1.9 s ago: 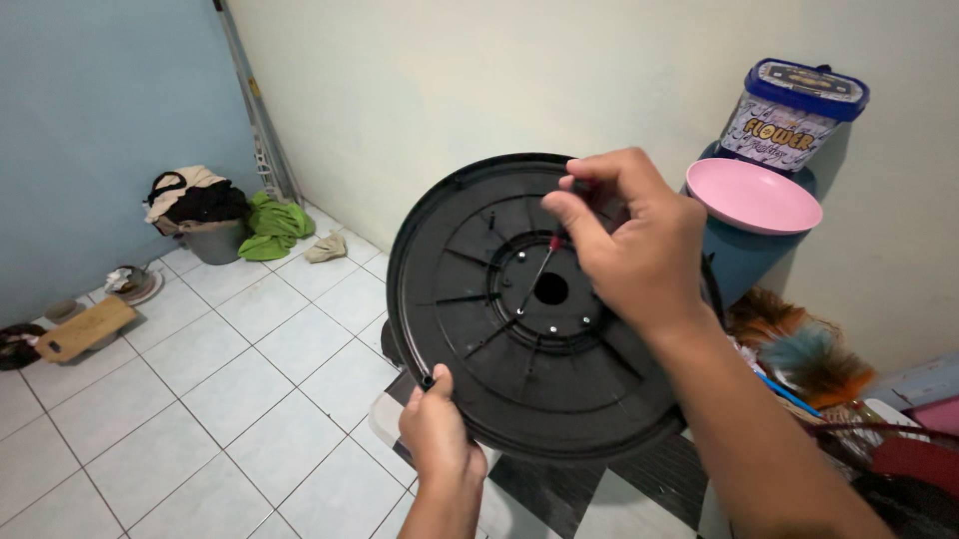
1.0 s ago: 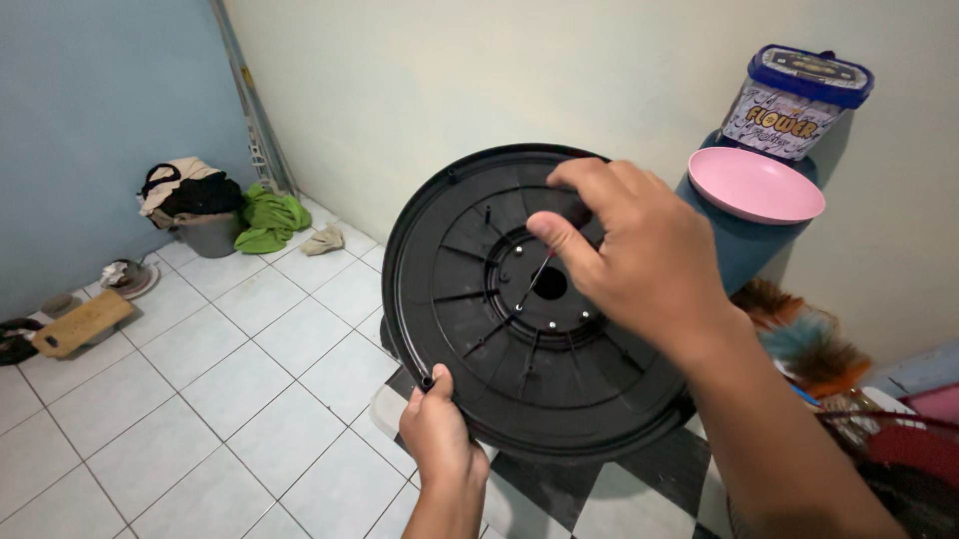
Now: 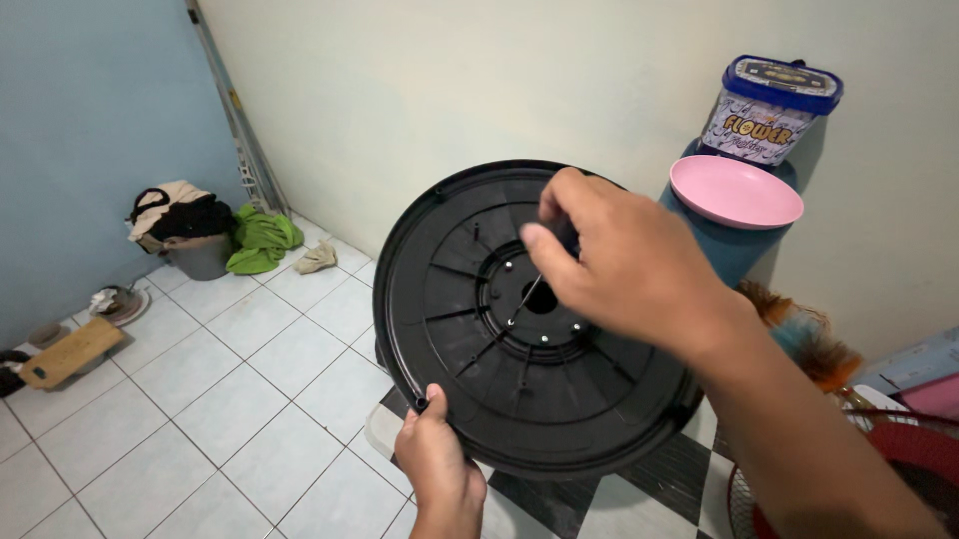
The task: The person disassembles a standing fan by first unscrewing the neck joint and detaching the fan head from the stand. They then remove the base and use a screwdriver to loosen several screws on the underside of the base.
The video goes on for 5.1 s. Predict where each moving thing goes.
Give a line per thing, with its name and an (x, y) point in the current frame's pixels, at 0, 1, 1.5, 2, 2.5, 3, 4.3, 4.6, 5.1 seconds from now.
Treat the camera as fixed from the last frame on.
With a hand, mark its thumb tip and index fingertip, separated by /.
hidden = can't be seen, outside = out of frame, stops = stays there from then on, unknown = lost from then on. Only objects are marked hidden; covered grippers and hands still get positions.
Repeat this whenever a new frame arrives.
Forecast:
round black fan base: (538, 311) (538, 313) (538, 314) (536, 315) (535, 313) (516, 310) (460, 288) (422, 298) (401, 314)
red and black screwdriver: (542, 274) (545, 264) (546, 262) (550, 258) (589, 254) (877, 318) outside outside hidden
small silver screw: (509, 323) (513, 327) (511, 329) (509, 329) (533, 325) (706, 345) (682, 490) (677, 489) (686, 485)
small silver screw: (544, 340) (544, 339) (543, 339) (541, 339) (538, 339) (527, 337) (474, 333) (436, 340) (406, 353)
left hand: (432, 388)/(442, 378) (432, 389)/(444, 380) (433, 390)/(445, 380) (431, 391)/(443, 380) (430, 390)/(440, 383) (411, 392)/(424, 387) (364, 383)/(383, 379) (327, 382)/(324, 392) (304, 381)/(298, 393)
right hand: (540, 242)/(554, 220) (540, 222)/(553, 194) (557, 250)/(527, 204) (567, 245)/(544, 204) (611, 235)/(595, 193) (942, 306)/outside outside outside (675, 512)/(678, 496)

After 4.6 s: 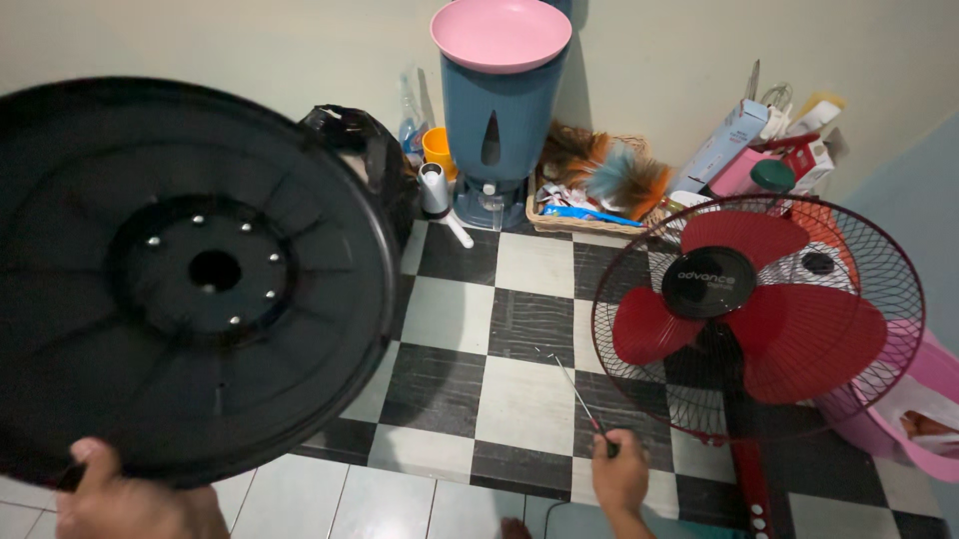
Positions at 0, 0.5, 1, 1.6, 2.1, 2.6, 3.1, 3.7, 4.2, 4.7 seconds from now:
round black fan base: (187, 279) (171, 308) (169, 316) (189, 312) (219, 301) (280, 283) (258, 285) (269, 283) stops
red and black screwdriver: (593, 421) hidden hidden (576, 392) (587, 401) (587, 262) (431, 78) (217, 206) (208, 215) (191, 218)
small silver screw: (234, 320) (203, 349) (195, 362) (225, 352) (267, 337) (301, 315) (276, 313) (283, 310) (182, 360) (181, 366)
left hand: (69, 442)/(92, 446) (33, 454)/(54, 463) (22, 468)/(49, 469) (35, 466)/(63, 465) (97, 455)/(140, 441) (138, 441)/(175, 419) (117, 442)/(151, 416) (130, 430)/(154, 406) (124, 435)/(158, 409) (122, 434)/(160, 406)
right hand: (598, 439)/(611, 435) (560, 371)/(559, 357) (562, 356)/(556, 350) (583, 410)/(585, 381) (590, 413)/(599, 411) (619, 291)/(644, 266) (529, 117)/(531, 59) (195, 140)/(198, 116) (179, 171)/(196, 156) (161, 176)/(144, 78)

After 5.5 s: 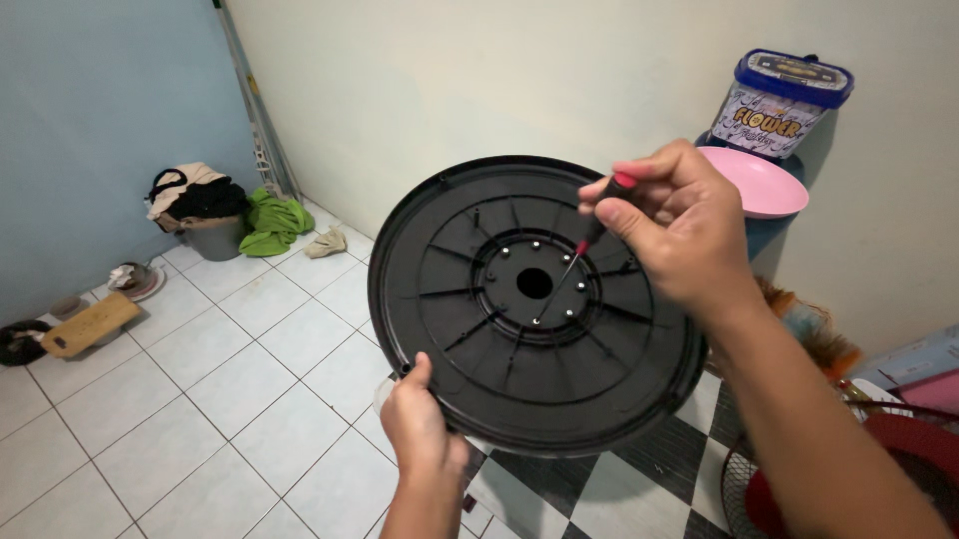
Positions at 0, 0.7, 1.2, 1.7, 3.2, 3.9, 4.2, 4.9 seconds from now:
red and black screwdriver: (583, 246) (580, 246) (588, 244) (577, 245) (586, 230) (591, 247) (606, 249) (641, 162)
right hand: (603, 203)/(621, 174) (594, 194)/(599, 173) (602, 182)/(619, 165) (608, 180)/(610, 171) (606, 177)/(587, 138) (603, 239)/(589, 213) (605, 233)/(618, 218) (686, 178)/(664, 196)

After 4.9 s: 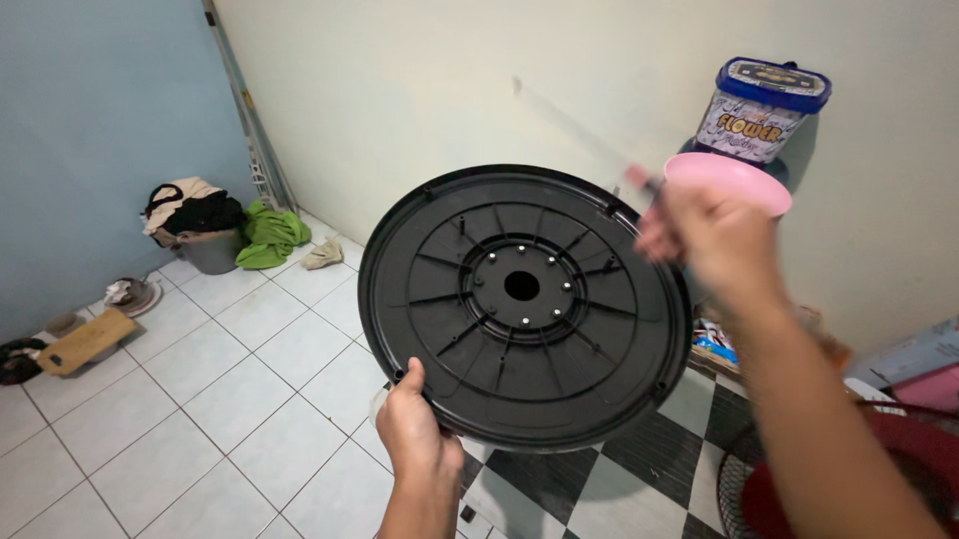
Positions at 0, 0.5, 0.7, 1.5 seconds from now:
red and black screwdriver: (622, 168) (534, 294) (519, 304) (639, 265)
right hand: (666, 182)/(646, 201) (534, 313)/(548, 308) (517, 323)/(539, 319) (621, 277)/(622, 271)

